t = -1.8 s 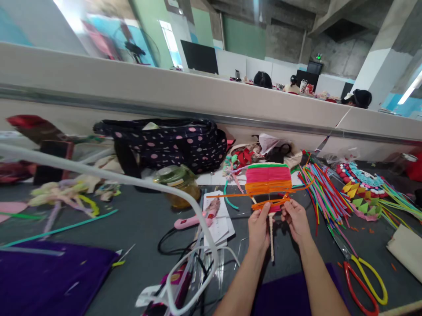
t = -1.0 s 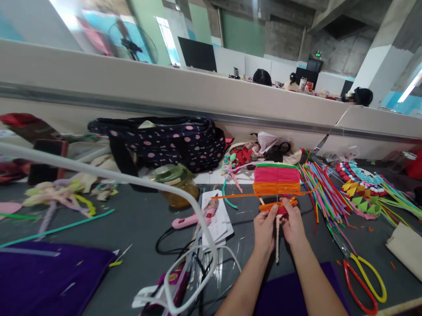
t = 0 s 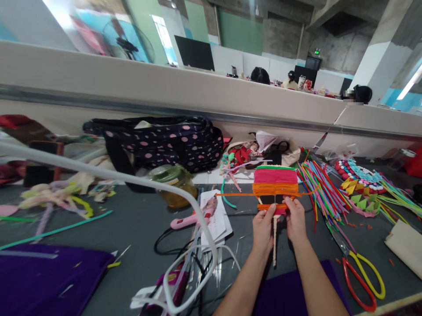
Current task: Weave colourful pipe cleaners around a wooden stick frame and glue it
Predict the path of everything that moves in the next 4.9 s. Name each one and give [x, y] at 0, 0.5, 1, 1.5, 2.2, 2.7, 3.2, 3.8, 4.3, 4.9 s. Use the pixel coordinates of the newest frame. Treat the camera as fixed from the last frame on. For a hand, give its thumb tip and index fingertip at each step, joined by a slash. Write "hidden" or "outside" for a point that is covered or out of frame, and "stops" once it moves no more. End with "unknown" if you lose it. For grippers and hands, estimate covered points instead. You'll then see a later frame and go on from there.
wooden stick frame woven with pink and orange pipe cleaners: [276, 189] [281, 189] [284, 189] [287, 190] [263, 185] stops
short orange pipe cleaner: [275, 206] [279, 208] [282, 209] [284, 210] [265, 202] stops
short orange pipe cleaner: [275, 209] [279, 209] [282, 211] [284, 212] [265, 204] stops
left hand: [277, 206]/[277, 210] [281, 208]/[280, 213] [284, 208]/[283, 214] [286, 210]/[284, 217] [266, 202]/[264, 206] stops
right hand: [287, 198]/[286, 200] [297, 195]/[297, 199] [302, 193]/[301, 195] [306, 193]/[303, 194] [323, 194]/[321, 194] [332, 191]/[331, 192] [332, 187]/[331, 189] [322, 189]/[324, 192] [317, 187]/[320, 191] [311, 192]/[311, 194]

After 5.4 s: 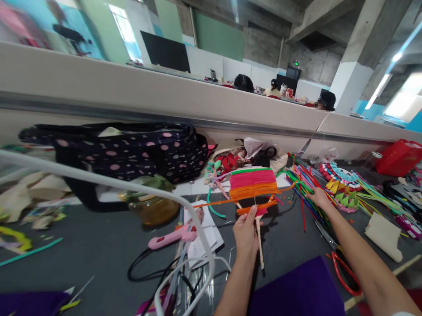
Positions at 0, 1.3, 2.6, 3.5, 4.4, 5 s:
wooden stick frame woven with pink and orange pipe cleaners: [253, 190] [259, 192] [265, 194] [269, 193] [246, 193] [243, 193]
bunch of green pipe cleaners: [302, 183] [337, 162] [262, 203] [263, 206] [311, 174] [314, 186]
short orange pipe cleaner: [256, 207] [262, 209] [266, 210] [269, 211] [250, 208] [248, 208]
short orange pipe cleaner: [256, 210] [262, 211] [266, 212] [270, 213] [250, 210] [248, 210]
left hand: [258, 207]/[256, 213] [263, 209]/[260, 216] [266, 209]/[263, 219] [270, 211]/[271, 217] [252, 207]/[250, 215] [250, 208]/[247, 215]
right hand: [308, 195]/[310, 196] [357, 174]/[356, 175] [310, 198]/[310, 194] [291, 200]/[293, 206] [325, 189]/[327, 195] [322, 198]/[323, 196]

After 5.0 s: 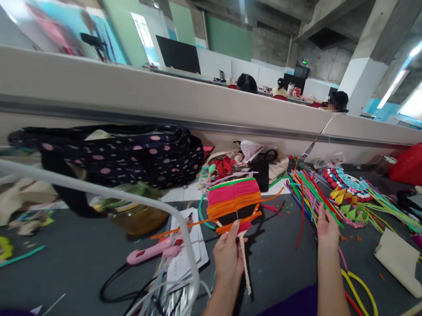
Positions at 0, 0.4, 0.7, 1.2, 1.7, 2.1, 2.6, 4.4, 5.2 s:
wooden stick frame woven with pink and orange pipe cleaners: [235, 205] [231, 205] [226, 204] [232, 204] [247, 207] [249, 207] [252, 206] [247, 204] [244, 204]
short orange pipe cleaner: [239, 222] [236, 222] [231, 221] [236, 222] [249, 225] [252, 225] [254, 225] [249, 222] [246, 223]
short orange pipe cleaner: [239, 225] [236, 224] [231, 224] [236, 225] [249, 228] [252, 227] [254, 228] [249, 225] [246, 226]
left hand: [241, 222]/[238, 230] [238, 222]/[235, 230] [232, 222]/[230, 230] [238, 222]/[236, 230] [251, 226]/[249, 235] [254, 227]/[250, 235] [255, 225]/[253, 235] [252, 223]/[248, 230] [248, 225]/[247, 232]
right hand: [326, 210]/[328, 208] [311, 210]/[310, 205] [304, 208]/[306, 205] [282, 214]/[279, 214] [287, 212]/[284, 211] [322, 209]/[323, 202] [317, 211]/[322, 204] [327, 193]/[326, 188] [273, 230]/[271, 228]

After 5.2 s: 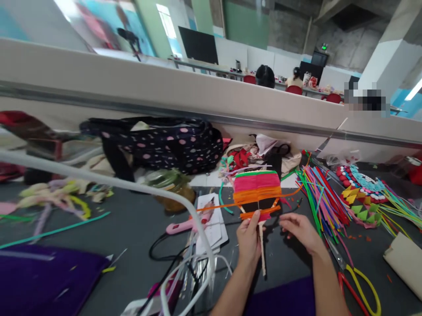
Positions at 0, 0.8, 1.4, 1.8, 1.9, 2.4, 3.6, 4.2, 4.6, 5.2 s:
wooden stick frame woven with pink and orange pipe cleaners: [258, 194] [267, 196] [267, 197] [268, 198] [268, 198] [271, 200] [270, 205] stops
short orange pipe cleaner: [260, 212] [267, 214] [268, 215] [270, 216] [270, 216] [272, 217] [284, 218] [284, 227] [278, 217] [275, 221]
short orange pipe cleaner: [260, 214] [265, 215] [265, 215] [267, 215] [267, 215] [269, 217] [287, 217] [289, 227] [284, 226] [284, 226]
left hand: [261, 214]/[260, 219] [264, 214]/[269, 222] [267, 214]/[271, 217] [270, 216]/[271, 214] [271, 216]/[271, 214] [272, 216]/[273, 215] [265, 213]/[264, 217] [264, 218]/[265, 219] [268, 221]/[269, 216] [264, 222]/[269, 216]
right hand: [284, 221]/[282, 219] [272, 214]/[273, 215] [272, 213]/[274, 214] [275, 212]/[276, 213] [276, 212]/[277, 213] [279, 214]/[280, 215] [298, 215]/[299, 217] [302, 220]/[301, 223] [293, 214]/[291, 217] [288, 218]/[286, 222]

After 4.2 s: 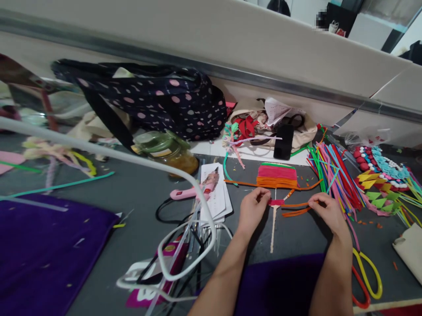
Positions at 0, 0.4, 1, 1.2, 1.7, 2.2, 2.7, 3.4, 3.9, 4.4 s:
short orange pipe cleaner: [290, 206] [285, 195] [281, 197] [280, 198] stops
right hand: [310, 202]/[309, 204] [301, 194]/[299, 196] [295, 197]/[291, 200] [293, 196]/[289, 199] [292, 197]/[287, 198] [289, 197]/[286, 200] [288, 199]/[282, 198] [292, 192]/[290, 190] [287, 196]/[281, 194] [281, 198]/[276, 199]

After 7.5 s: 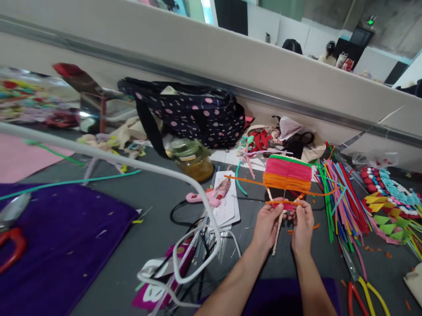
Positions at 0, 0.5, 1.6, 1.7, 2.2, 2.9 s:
wooden stick frame woven with pink and orange pipe cleaners: [287, 182] [290, 185] [287, 186] [288, 186] [295, 185] [293, 186]
right hand: [299, 206]/[298, 204] [297, 204]/[298, 211] [288, 207]/[288, 208] [289, 207]/[288, 208] [295, 205]/[294, 207] [296, 206]/[295, 208]

